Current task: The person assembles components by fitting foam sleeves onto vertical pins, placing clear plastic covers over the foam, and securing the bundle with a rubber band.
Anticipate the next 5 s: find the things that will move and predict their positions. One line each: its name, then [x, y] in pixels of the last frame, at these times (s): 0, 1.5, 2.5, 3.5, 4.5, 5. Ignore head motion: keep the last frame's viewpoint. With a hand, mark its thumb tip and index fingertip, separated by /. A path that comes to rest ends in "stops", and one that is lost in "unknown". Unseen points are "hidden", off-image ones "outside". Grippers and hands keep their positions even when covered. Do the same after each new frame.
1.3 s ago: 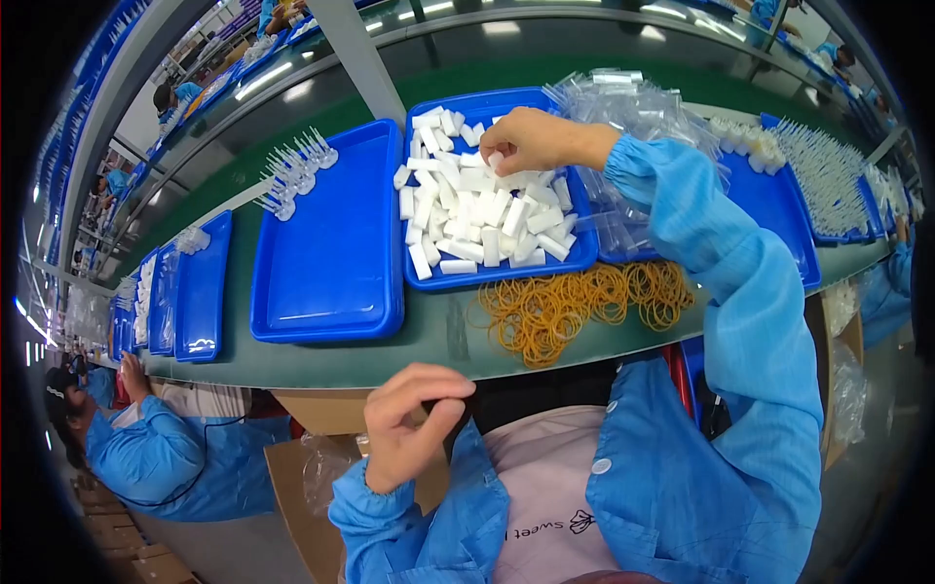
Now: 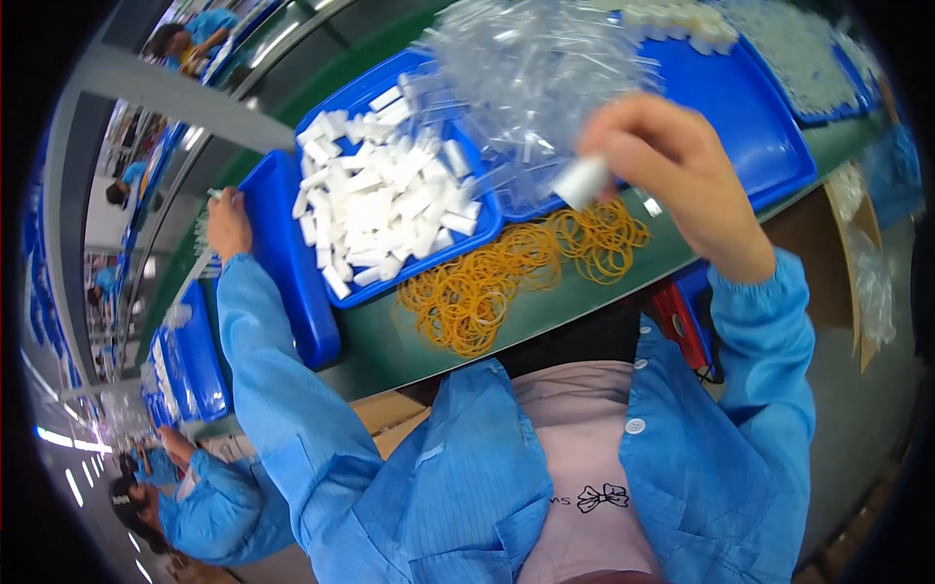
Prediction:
white pin holder with round base: [216, 197] [531, 366] [539, 361] [517, 358] [425, 343] [441, 340]
white foam sleeve: [581, 180] [584, 281] [567, 302] [526, 339] [429, 322] [456, 326]
white foam sleeve: hidden hidden hidden hidden [398, 245] [428, 276]
left hand: [240, 194]/[232, 193] [516, 393]/[518, 368] [532, 388]/[521, 363] [513, 386]/[502, 360] [421, 366]/[403, 353] [440, 363]/[434, 354]
right hand: [606, 150]/[580, 152] [591, 243]/[591, 256] [585, 281]/[569, 274] [544, 284]/[528, 261] [401, 227]/[388, 221] [414, 247]/[410, 258]

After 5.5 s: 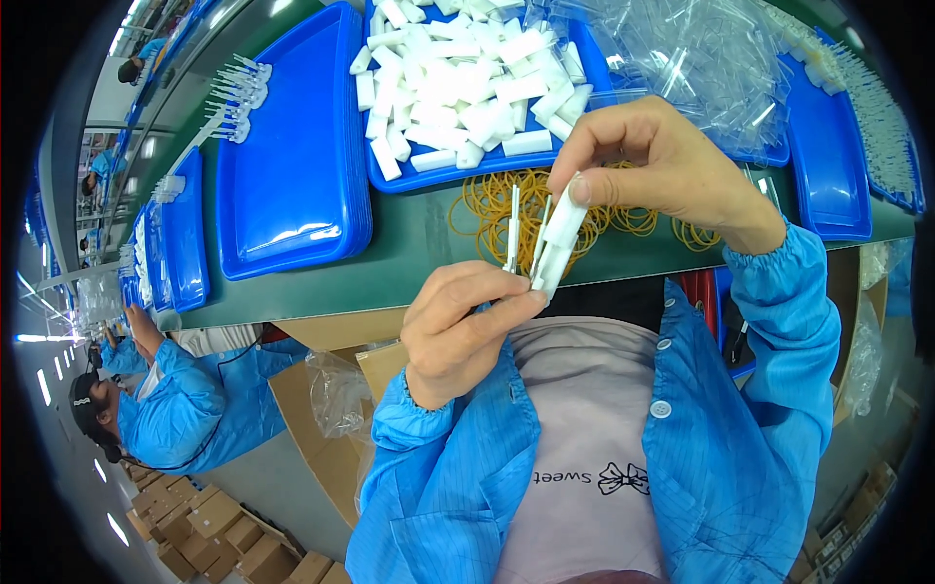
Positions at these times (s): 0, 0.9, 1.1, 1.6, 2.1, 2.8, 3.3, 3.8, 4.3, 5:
white pin holder with round base: [532, 269] [510, 247] [499, 249] [513, 260] [504, 250] [352, 254] [467, 296] [529, 271] [532, 269] [534, 279]
white foam sleeve: [552, 266] [536, 231] [526, 233] [537, 243] [529, 230] [370, 223] [496, 273] hidden hidden hidden
white foam sleeve: [565, 219] [519, 227] [508, 227] [521, 236] [514, 224] [343, 224] [478, 271] [548, 248] [549, 249] hidden
white foam sleeve: hidden hidden hidden hidden [504, 90] [458, 266] [553, 100] [551, 176] [562, 158] [567, 200]
left hand: [515, 311]/[533, 295] [493, 269]/[485, 241] [478, 268]/[466, 238] [496, 283]/[488, 261] [489, 271]/[482, 254] [331, 292]/[309, 262] [441, 311]/[433, 297] [514, 299]/[521, 276] [516, 302]/[523, 280] [521, 324]/[541, 294]
right hand: [574, 197]/[560, 191] [526, 97]/[518, 80] [524, 86]/[521, 76] [528, 92]/[523, 86] [500, 100]/[499, 86] [487, 274]/[473, 261] [553, 102]/[540, 101] [546, 127]/[527, 168] [563, 103]/[546, 154] [546, 162]/[556, 175]

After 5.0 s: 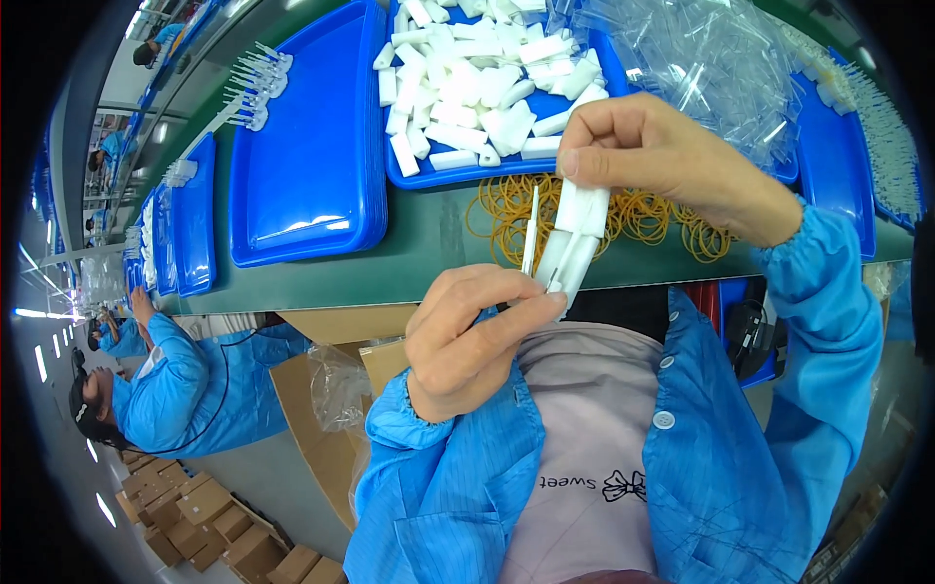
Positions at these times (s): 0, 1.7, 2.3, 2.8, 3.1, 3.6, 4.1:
white pin holder with round base: [546, 282] [532, 297] [483, 261] [479, 269] [487, 276] [493, 291] [500, 267]
white foam sleeve: [583, 206] [539, 279] [482, 232] [485, 241] [504, 253] hidden hidden
white foam sleeve: hidden hidden hidden [489, 145] [491, 176] [489, 269] [497, 236]
left hand: [530, 325]/[553, 296] [519, 313]/[464, 250] [474, 279]/[455, 244] [465, 285]/[460, 266] [484, 296]/[483, 279] [492, 306]/[454, 276] [483, 280]/[466, 264]
right hand: [566, 169]/[574, 182] [543, 254]/[557, 260] [498, 167]/[493, 149] [486, 119]/[499, 130] [476, 140]/[496, 156] [471, 247]/[498, 247] [525, 168]/[534, 159]

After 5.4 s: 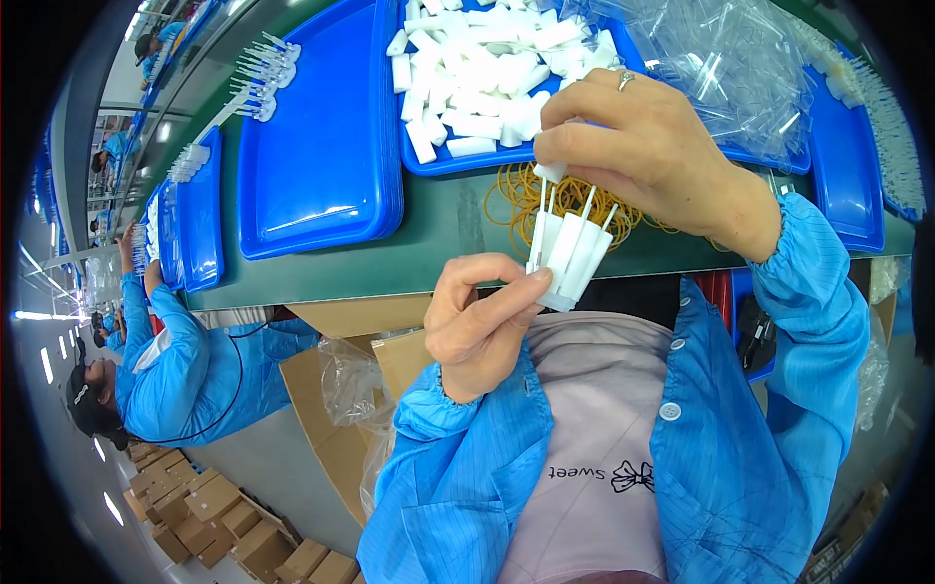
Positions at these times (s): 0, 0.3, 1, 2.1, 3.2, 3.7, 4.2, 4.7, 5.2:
white pin holder with round base: [558, 283] [560, 288] [571, 288] [537, 272] [635, 301] [635, 307] [627, 301] [633, 308] [643, 304]
white foam sleeve: [551, 168] [548, 176] [578, 236] hidden hidden hidden hidden hidden hidden
clear plastic cover: [787, 195] [787, 195] [787, 195] [787, 195] [734, 296] [761, 292] [713, 294] [714, 293] [713, 303]
left hand: [541, 299]/[539, 274] [542, 308]/[550, 285] [555, 316]/[584, 308] [535, 293]/[523, 206] [648, 358]/[633, 271] [651, 359]/[643, 270] [643, 342]/[632, 264] [649, 332]/[653, 277] [654, 318]/[662, 272]
right hand: [572, 161]/[560, 148] [571, 166]/[561, 158] [597, 215]/[586, 205] [792, 218]/[803, 190] [696, 325]/[765, 268] [732, 318]/[801, 257] [699, 324]/[744, 265] [714, 333]/[748, 265] [704, 335]/[746, 280]

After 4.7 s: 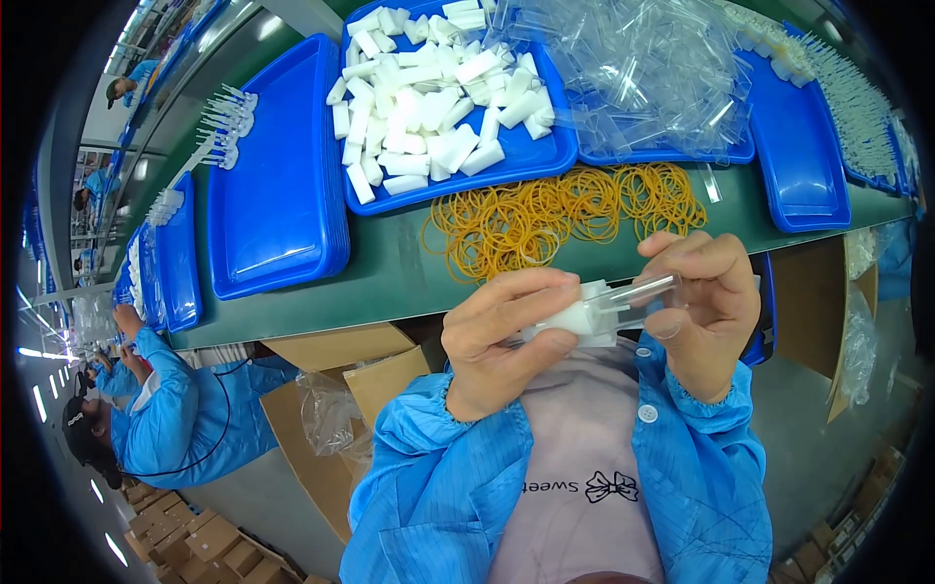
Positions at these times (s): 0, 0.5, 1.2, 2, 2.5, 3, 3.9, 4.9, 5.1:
white pin holder with round base: [555, 321] [567, 316] [584, 293] [600, 300] [599, 271] [618, 279] [604, 270] [613, 281] [615, 288]
clear plastic cover: [633, 298] [638, 308] [661, 265] [630, 296] [628, 270] [631, 275] [624, 272] hidden hidden
clear plastic cover: [710, 184] [710, 184] [710, 184] [710, 184] [710, 184] [710, 184] [717, 188] [701, 279] [703, 280]
left hand: [577, 343]/[570, 290] [583, 329]/[581, 283] [567, 328]/[552, 255] [596, 346]/[578, 283] [601, 317]/[575, 261] [601, 296]/[586, 271] [590, 286]/[582, 222] [614, 322]/[619, 270] [613, 329]/[625, 284]
right hand: [636, 338]/[668, 266] [631, 341]/[670, 281] [686, 279]/[690, 228] [647, 317]/[664, 290] [612, 304]/[650, 224] [608, 296]/[634, 229] [727, 206]/[732, 192] [705, 302]/[730, 256] [704, 300]/[730, 254]

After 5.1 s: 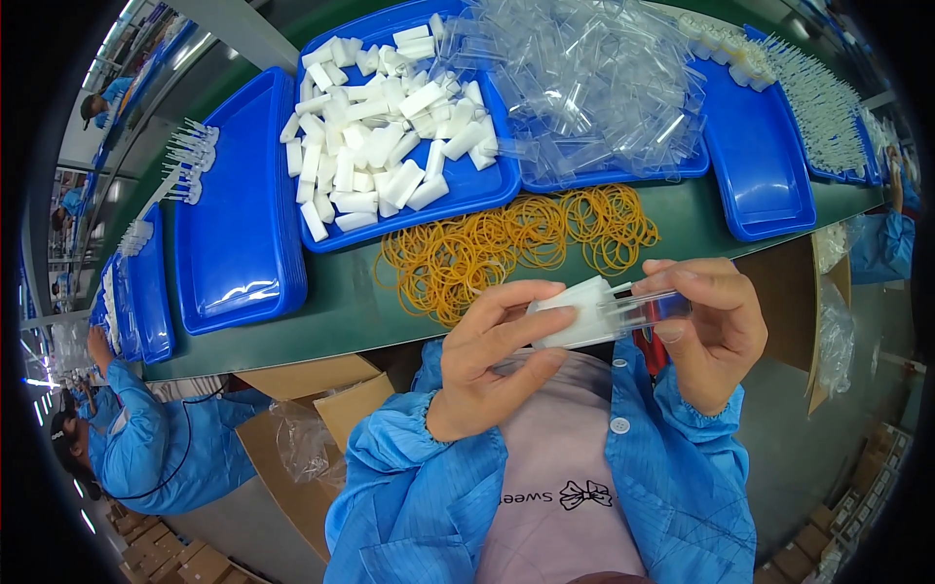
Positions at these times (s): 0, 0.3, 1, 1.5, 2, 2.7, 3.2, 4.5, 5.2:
white pin holder with round base: [560, 318] [559, 323] [540, 308] [551, 337] [549, 343] [429, 265] [448, 271] [476, 278] [495, 293]
clear plastic cover: [644, 310] [633, 307] [628, 310] [593, 336] [578, 348] [434, 264] [478, 274] hidden hidden
clear plastic cover: hidden hidden hidden hidden hidden hidden [571, 187] [574, 269] [558, 273]
left hand: [560, 357]/[567, 314] [558, 357]/[569, 318] [531, 348]/[514, 273] [548, 387]/[527, 310] [547, 394]/[529, 317] [395, 285]/[400, 234] [452, 307]/[415, 245] [488, 314]/[474, 266] [499, 326]/[509, 281]
right hand: [648, 327]/[674, 280] [640, 324]/[658, 277] [646, 319]/[661, 286] [618, 357]/[633, 338] [600, 366]/[614, 347] [547, 170]/[541, 135] [620, 187]/[610, 155] [613, 285]/[615, 241] [604, 279]/[600, 239]

